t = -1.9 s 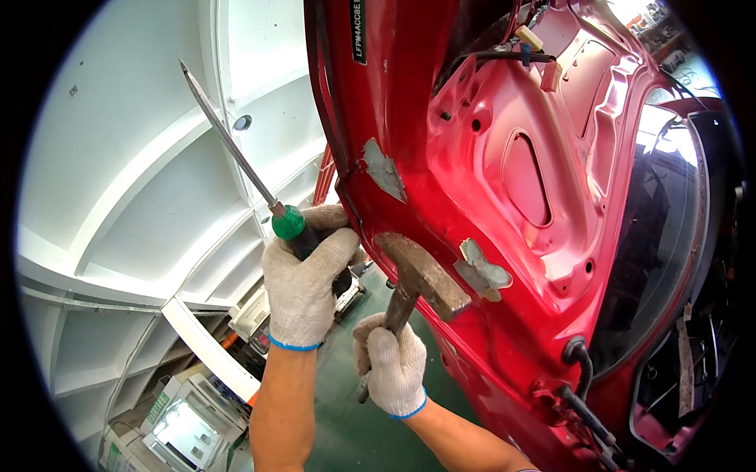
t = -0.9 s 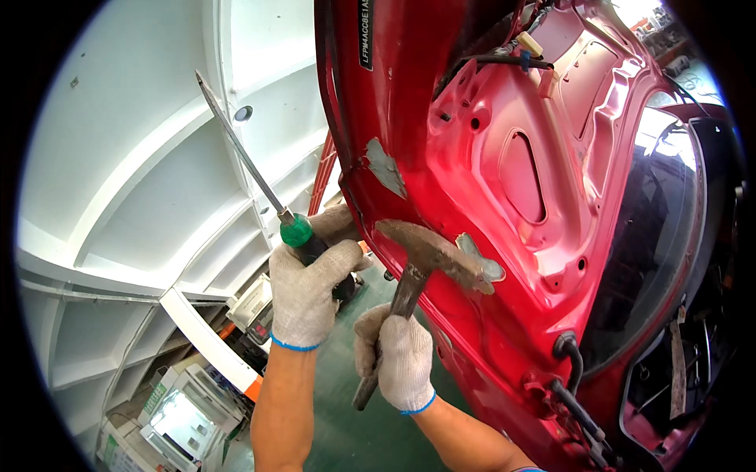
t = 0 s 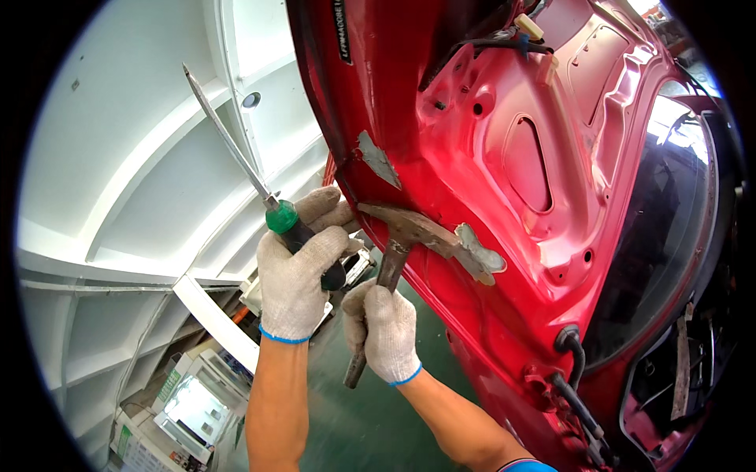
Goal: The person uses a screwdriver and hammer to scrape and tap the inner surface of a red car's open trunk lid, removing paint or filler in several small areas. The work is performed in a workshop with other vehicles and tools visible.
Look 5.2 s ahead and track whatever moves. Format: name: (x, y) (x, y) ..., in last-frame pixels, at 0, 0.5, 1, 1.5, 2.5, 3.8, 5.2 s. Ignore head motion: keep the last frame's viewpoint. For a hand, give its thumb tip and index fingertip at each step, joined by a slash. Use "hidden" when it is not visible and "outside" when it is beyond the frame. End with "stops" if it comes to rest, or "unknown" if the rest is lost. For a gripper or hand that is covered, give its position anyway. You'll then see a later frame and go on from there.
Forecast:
long green-handled screwdriver: (265, 194) (263, 200) (264, 197) (264, 204) (346, 306) (343, 316) (342, 320)
rusty hammer: (393, 261) (406, 271) (397, 262) (415, 279) (511, 347) (455, 305) (441, 297)
left hand: (340, 235)/(333, 196) (337, 237)/(329, 199) (339, 235)/(333, 197) (336, 240)/(329, 202) (366, 343)/(355, 346) (358, 359)/(350, 355) (352, 366)/(346, 351)
right hand: (381, 287)/(352, 307) (389, 300)/(360, 319) (386, 292)/(358, 313) (401, 311)/(364, 332) (494, 387)/(439, 393) (439, 340)/(396, 341) (415, 326)/(395, 311)

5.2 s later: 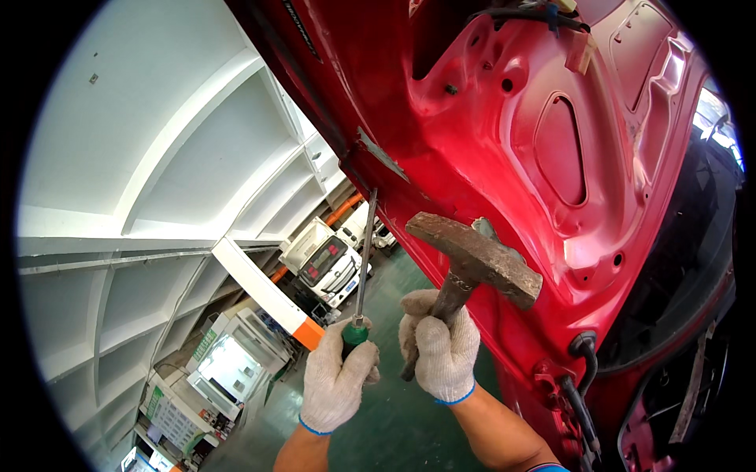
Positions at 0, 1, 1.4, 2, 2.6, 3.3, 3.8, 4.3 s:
rusty hammer: (457, 287) (454, 283) (453, 283) (419, 263) (458, 286) (459, 286) (483, 295) (483, 302)
left hand: (365, 344)/(363, 327) (364, 347)/(362, 330) (364, 347)/(362, 330) (362, 346)/(360, 331) (366, 349)/(362, 333) (365, 348)/(361, 332) (362, 348)/(359, 333) (375, 360)/(367, 340)
right hand: (424, 317)/(410, 295) (418, 309)/(406, 294) (417, 310)/(407, 293) (405, 296)/(398, 290) (418, 309)/(408, 302) (419, 310)/(408, 304) (427, 316)/(414, 306) (439, 331)/(418, 321)

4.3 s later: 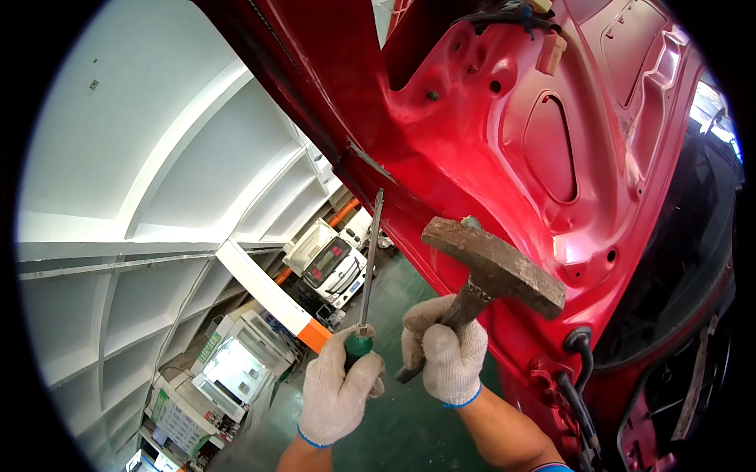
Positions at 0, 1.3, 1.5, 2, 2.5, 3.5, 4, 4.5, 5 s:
rusty hammer: (472, 299) (475, 285) (472, 286) (491, 297) (458, 284) (465, 284) (466, 284) (437, 280) (476, 303)
left hand: (371, 356)/(364, 337) (362, 347)/(359, 330) (361, 347)/(358, 330) (360, 345)/(358, 328) (370, 352)/(366, 335) (364, 346)/(360, 330) unknown
right hand: (429, 327)/(411, 317) (437, 314)/(418, 309) (432, 311)/(414, 309) (425, 298)/(412, 300) (421, 309)/(408, 311) (425, 310)/(411, 311) (427, 309)/(413, 311) (405, 305)/(397, 308) (423, 333)/(412, 331)

